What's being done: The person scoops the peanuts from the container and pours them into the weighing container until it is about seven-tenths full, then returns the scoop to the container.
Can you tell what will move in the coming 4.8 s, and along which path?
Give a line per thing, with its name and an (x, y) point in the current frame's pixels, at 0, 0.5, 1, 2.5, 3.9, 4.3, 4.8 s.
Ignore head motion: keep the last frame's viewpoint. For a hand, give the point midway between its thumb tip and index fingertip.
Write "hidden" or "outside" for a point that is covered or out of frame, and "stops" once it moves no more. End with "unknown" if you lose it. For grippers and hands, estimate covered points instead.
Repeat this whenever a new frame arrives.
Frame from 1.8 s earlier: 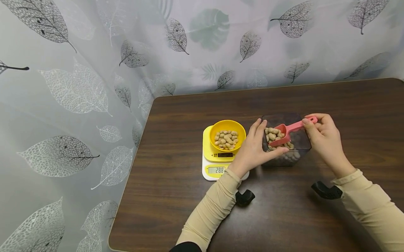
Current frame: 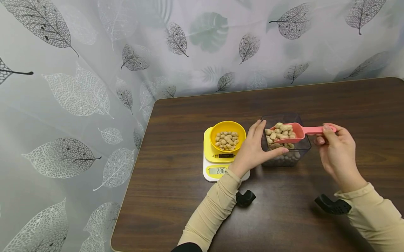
pink plastic scoop: (300, 132) (303, 132) (305, 132) (310, 128) (266, 112) (257, 117) (254, 121)
right hand: (326, 126) (328, 128) (330, 128) (337, 123) (290, 104) (279, 108) (275, 109)

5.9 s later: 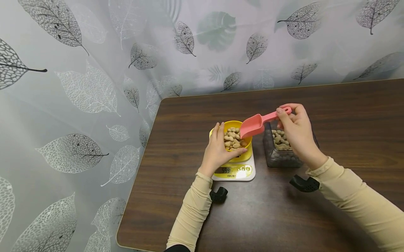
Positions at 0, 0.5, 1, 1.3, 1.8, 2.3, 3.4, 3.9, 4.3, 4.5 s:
pink plastic scoop: (261, 122) (262, 121) (275, 114) (291, 111) (306, 116) (303, 125) (300, 131) (302, 136) (299, 135) (297, 135)
left hand: (236, 135) (235, 134) (246, 127) (264, 125) (284, 132) (285, 133) stops
right hand: (283, 110) (283, 110) (300, 100) (320, 95) (329, 102) (313, 112) (308, 117) (312, 121) stops

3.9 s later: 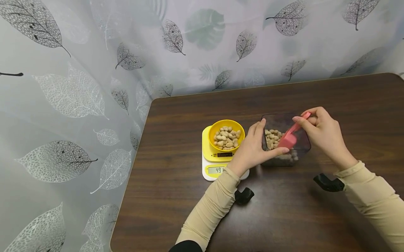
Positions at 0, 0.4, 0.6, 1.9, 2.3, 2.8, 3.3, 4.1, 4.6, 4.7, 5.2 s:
pink plastic scoop: (292, 133) (289, 132) (287, 132) (287, 130) (289, 130) (297, 130) (300, 128) (305, 126) (297, 115) (293, 114) (269, 111)
right hand: (302, 118) (301, 119) (301, 119) (305, 118) (308, 118) (320, 118) unknown

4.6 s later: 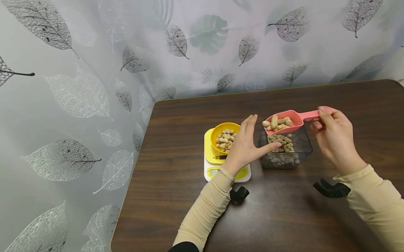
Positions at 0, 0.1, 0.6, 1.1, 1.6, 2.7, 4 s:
pink plastic scoop: (299, 118) (295, 117) (271, 115) (255, 122) (251, 124) (256, 117) (293, 124)
left hand: (269, 128) (266, 127) (245, 123) (231, 132) (230, 136) (230, 133) (276, 136)
right hand: (321, 110) (318, 107) (293, 104) (275, 109) (267, 109) (275, 103) (321, 112)

